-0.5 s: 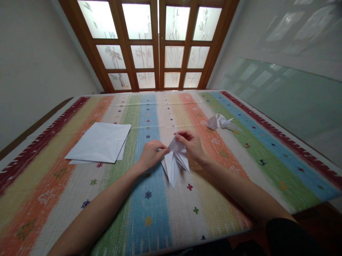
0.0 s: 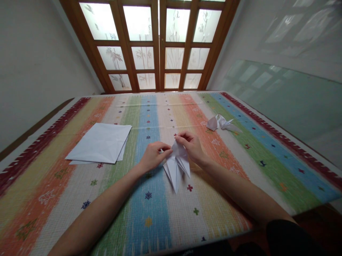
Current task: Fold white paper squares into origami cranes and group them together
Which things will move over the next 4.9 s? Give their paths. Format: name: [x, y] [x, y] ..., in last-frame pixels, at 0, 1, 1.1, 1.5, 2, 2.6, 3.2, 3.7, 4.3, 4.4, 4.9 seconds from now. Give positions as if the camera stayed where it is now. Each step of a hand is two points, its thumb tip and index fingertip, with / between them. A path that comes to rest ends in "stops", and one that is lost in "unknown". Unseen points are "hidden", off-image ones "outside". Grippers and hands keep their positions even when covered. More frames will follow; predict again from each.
partly folded white origami paper: [177, 161] [172, 157] [171, 156] [169, 161] stops
left hand: [171, 151]/[171, 153] [165, 142]/[166, 147] [165, 143]/[166, 145] [163, 156]/[167, 156] [163, 165]/[167, 158] [162, 178]/[166, 158] [161, 194]/[169, 169] [170, 201]/[173, 170] [168, 195]/[172, 167] [168, 192]/[172, 168] [167, 190]/[170, 170]
right hand: [176, 137]/[177, 140] [173, 152]/[172, 148] [176, 149]/[175, 149] [178, 155]/[174, 156] [176, 161]/[173, 162] [173, 169]/[169, 170] [174, 158]/[167, 157] [174, 158]/[166, 157] [175, 161]/[167, 160] stops

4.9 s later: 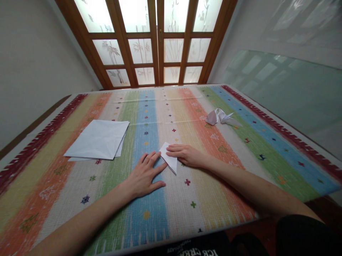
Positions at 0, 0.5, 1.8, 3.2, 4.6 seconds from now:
left hand: [165, 185]/[168, 165] [164, 186]/[168, 160] [163, 186]/[171, 168] [167, 188]/[171, 164] [170, 167]/[169, 142]
right hand: [174, 157]/[165, 156] [176, 159]/[165, 157] [178, 163]/[169, 155] [176, 172]/[172, 172] [172, 187]/[170, 162]

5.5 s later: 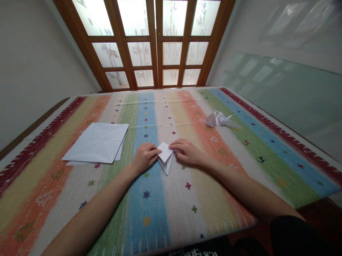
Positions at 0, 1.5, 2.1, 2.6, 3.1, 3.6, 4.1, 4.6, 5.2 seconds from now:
partly folded white origami paper: [166, 156] [164, 153] [165, 156] [165, 154] [165, 154] [167, 154] [168, 151] [164, 149] [164, 148]
left hand: [160, 154]/[162, 153] [157, 150]/[157, 148] [158, 155]/[156, 157] [158, 149]/[154, 154] [158, 149]/[155, 152] [155, 155]/[161, 150] [167, 166]/[169, 162] [169, 157]/[165, 155] [169, 155]/[165, 156]
right hand: [176, 153]/[167, 151] [170, 148]/[173, 149] [173, 155]/[174, 156] [170, 148]/[173, 152] [171, 147]/[174, 151] [170, 151]/[171, 141] [171, 145]/[169, 137] [176, 156]/[172, 157] [179, 160]/[174, 160]

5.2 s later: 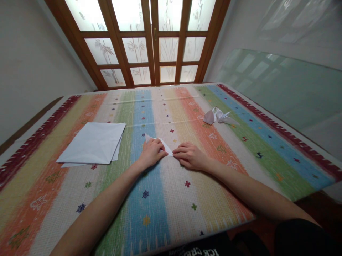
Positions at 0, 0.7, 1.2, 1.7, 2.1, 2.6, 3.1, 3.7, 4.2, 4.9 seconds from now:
left hand: [167, 153]/[164, 154] [164, 149]/[164, 142] [172, 185]/[165, 158] [172, 183]/[165, 155] [171, 181]/[164, 154] [172, 179]/[164, 154] [174, 178]/[164, 155] [172, 178]/[165, 153] [155, 155]/[153, 153] [153, 150]/[153, 153]
right hand: [178, 159]/[172, 159] [174, 163]/[169, 161] [173, 163]/[169, 162] [173, 164]/[170, 163] [172, 165]/[166, 160] [174, 176]/[166, 161] [174, 178]/[166, 162] [178, 174]/[173, 166] [170, 162]/[162, 156] [173, 147]/[169, 145]

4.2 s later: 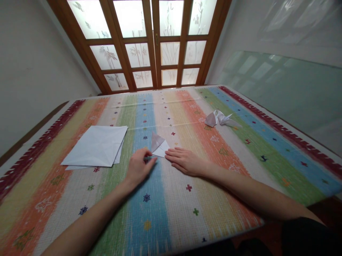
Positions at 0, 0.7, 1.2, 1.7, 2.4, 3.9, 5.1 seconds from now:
left hand: [156, 158]/[154, 156] [155, 153]/[155, 156] [154, 151]/[156, 152] [156, 149]/[153, 152] [156, 148]/[157, 144] [154, 145]/[154, 147] [156, 145]/[152, 148]
right hand: [172, 165]/[164, 159] [174, 150]/[171, 148] [170, 151]/[168, 153] [166, 145]/[170, 149] [167, 145]/[172, 147] [168, 145]/[170, 146] [167, 144]/[173, 142]

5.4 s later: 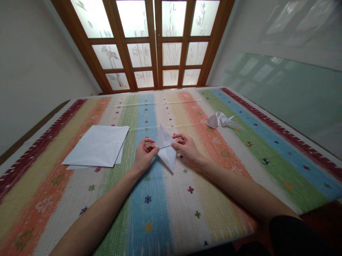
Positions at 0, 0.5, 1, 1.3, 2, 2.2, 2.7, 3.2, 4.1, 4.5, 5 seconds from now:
left hand: [160, 148]/[153, 143] [166, 151]/[163, 154] [162, 146]/[160, 152] [160, 146]/[161, 152] [159, 152]/[162, 153] [164, 152]/[163, 153] [160, 149]/[158, 139] [159, 148]/[159, 149] [158, 147]/[159, 148] [157, 148]/[158, 150] [157, 152]/[156, 154]
right hand: [171, 145]/[173, 139] [173, 141]/[175, 137] [169, 148]/[171, 146] [170, 146]/[171, 144] [175, 149]/[170, 151] [173, 147]/[171, 149] [171, 147]/[168, 140] [173, 145]/[172, 148] [172, 146]/[171, 148] [174, 148]/[173, 151] [175, 151]/[175, 152]

